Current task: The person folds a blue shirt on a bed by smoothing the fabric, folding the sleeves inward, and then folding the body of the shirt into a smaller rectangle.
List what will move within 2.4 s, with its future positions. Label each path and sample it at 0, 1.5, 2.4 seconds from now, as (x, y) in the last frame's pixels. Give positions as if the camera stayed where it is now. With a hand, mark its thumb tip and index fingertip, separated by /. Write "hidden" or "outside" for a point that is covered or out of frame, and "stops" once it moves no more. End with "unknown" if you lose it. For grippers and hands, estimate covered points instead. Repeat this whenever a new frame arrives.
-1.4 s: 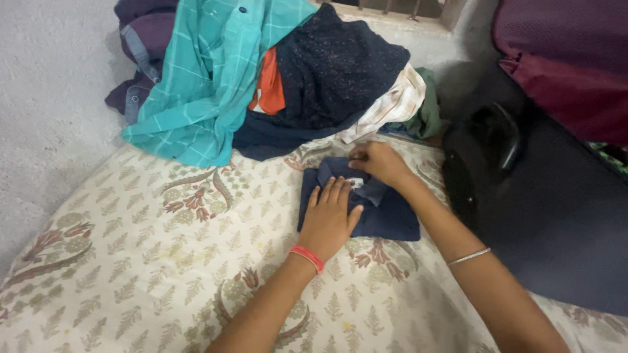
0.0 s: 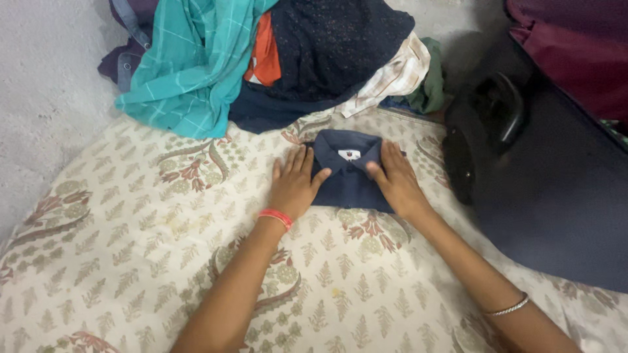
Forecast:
left hand: (328, 166)/(309, 142) (369, 154)/(362, 151) (309, 160)/(293, 163)
right hand: (370, 166)/(387, 142) (372, 187)/(367, 177) (402, 168)/(404, 168)

